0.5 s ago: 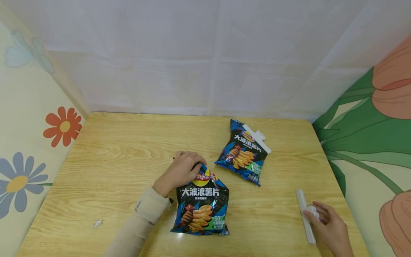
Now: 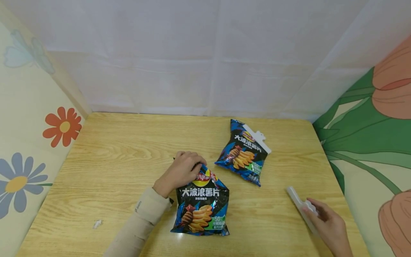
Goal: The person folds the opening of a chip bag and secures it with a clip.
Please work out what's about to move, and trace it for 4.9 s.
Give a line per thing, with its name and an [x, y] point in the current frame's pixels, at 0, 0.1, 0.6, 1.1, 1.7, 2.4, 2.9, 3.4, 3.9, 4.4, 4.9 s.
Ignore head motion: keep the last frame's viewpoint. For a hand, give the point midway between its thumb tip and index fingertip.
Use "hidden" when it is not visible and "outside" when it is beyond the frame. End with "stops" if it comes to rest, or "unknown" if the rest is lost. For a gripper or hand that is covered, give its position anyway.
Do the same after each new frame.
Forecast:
white bag clip: [304, 210] [303, 209] [297, 205] [287, 204] [281, 202] [271, 197] [260, 193] [250, 191] [242, 192] [235, 192] [230, 191]
right hand: [313, 204] [313, 203] [307, 201] [297, 199] [292, 196] [282, 191] [271, 188] [261, 187] [251, 187] [245, 187] [239, 185]

